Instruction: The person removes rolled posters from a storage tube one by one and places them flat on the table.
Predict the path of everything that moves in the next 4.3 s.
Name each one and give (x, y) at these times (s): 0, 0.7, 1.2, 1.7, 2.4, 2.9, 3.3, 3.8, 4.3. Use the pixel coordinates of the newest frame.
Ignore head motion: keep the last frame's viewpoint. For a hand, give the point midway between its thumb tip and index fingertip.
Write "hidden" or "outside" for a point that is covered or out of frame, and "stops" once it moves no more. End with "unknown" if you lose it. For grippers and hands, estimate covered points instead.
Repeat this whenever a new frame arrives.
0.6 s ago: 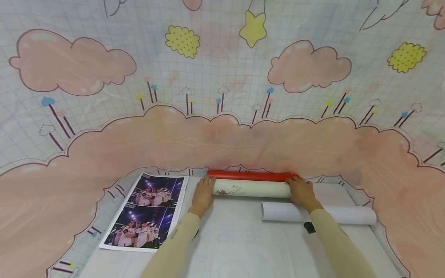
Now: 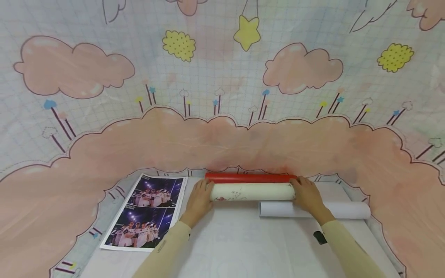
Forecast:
cream floral poster tube: (259, 192) (259, 205) (261, 216) (262, 232) (262, 235) stops
left hand: (207, 192) (203, 206) (203, 217) (204, 233) (206, 233) (204, 232) (198, 227) (196, 236) (197, 238)
right hand: (287, 190) (291, 202) (293, 214) (294, 231) (283, 232) (248, 235) (244, 235) stops

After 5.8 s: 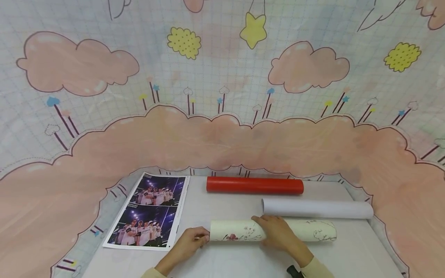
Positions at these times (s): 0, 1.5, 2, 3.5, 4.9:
left hand: (206, 238) (211, 237) (212, 238) (217, 235) (212, 232)

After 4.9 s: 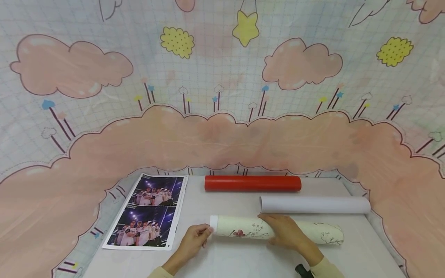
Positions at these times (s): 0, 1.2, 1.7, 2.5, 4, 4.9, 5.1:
cream floral poster tube: (280, 230) (285, 229) (295, 223) (308, 217) (327, 226) (323, 214) (321, 210)
poster of a trophy being raised: (213, 223) (210, 225) (210, 219) (222, 211) (190, 200) stops
white poster tube: (315, 205) (315, 205) (315, 205) (315, 205) (315, 205) (314, 197) (312, 194)
left hand: (210, 230) (203, 226) (193, 221) (181, 214) (142, 209) stops
right hand: (259, 228) (262, 227) (271, 222) (283, 214) (302, 223) (302, 213) (300, 209)

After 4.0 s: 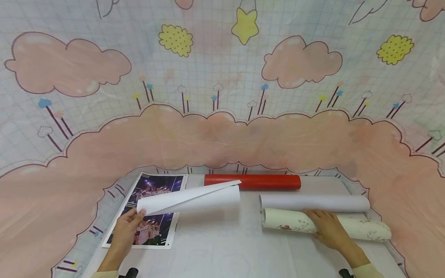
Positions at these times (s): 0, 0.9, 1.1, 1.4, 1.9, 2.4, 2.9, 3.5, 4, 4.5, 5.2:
cream floral poster tube: (327, 225) (322, 213) (320, 209) (318, 204) (316, 199) stops
poster of a trophy being raised: (189, 199) (189, 199) (189, 198) (190, 198) (190, 199) (190, 198) (203, 197) (226, 199) (229, 199) (229, 202) (239, 216)
white poster tube: (314, 203) (313, 196) (311, 192) (308, 188) stops
red poster tube: (253, 182) (253, 182) (253, 182) (253, 177) stops
left hand: (141, 208) (143, 209) (143, 209) (143, 209) (144, 208) (143, 209) (155, 205) (185, 204) (192, 206) (192, 210) (190, 212)
right hand: (302, 222) (301, 212) (300, 208) (298, 203) (298, 197) (297, 198) (290, 196) (260, 197) (251, 198) (252, 200) (259, 198)

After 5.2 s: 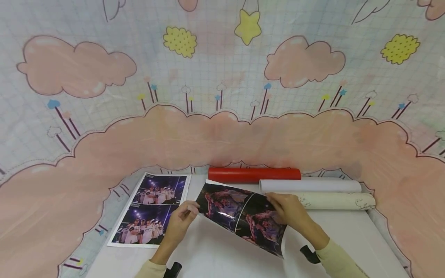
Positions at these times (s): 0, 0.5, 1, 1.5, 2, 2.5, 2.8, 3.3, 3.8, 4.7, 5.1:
poster of a trophy being raised: (242, 216) (237, 210) (232, 208) (238, 207) (242, 212) (241, 209) (242, 210) (243, 212) (239, 213) (230, 232) (230, 232)
left hand: (193, 211) (189, 203) (211, 213) (211, 209) (211, 210) (207, 206) (208, 206) (211, 214) (209, 230) (196, 244) (196, 237)
right hand: (262, 198) (262, 200) (258, 202) (258, 206) (261, 207) (265, 199) (264, 200) (266, 203) (261, 207) (252, 221) (254, 223)

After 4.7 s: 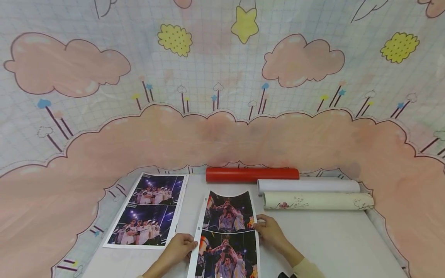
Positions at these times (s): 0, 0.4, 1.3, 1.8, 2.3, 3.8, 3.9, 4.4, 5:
poster of a trophy being raised: (227, 232) (228, 233) (228, 232) (228, 233) (227, 233) (209, 216) stops
left hand: (192, 245) (193, 238) (202, 243) (202, 252) (199, 255) (181, 235) (181, 235) (183, 236) (186, 247)
right hand: (249, 222) (251, 223) (243, 238) (244, 243) (244, 247) (225, 228) (224, 227) (224, 211) (222, 207)

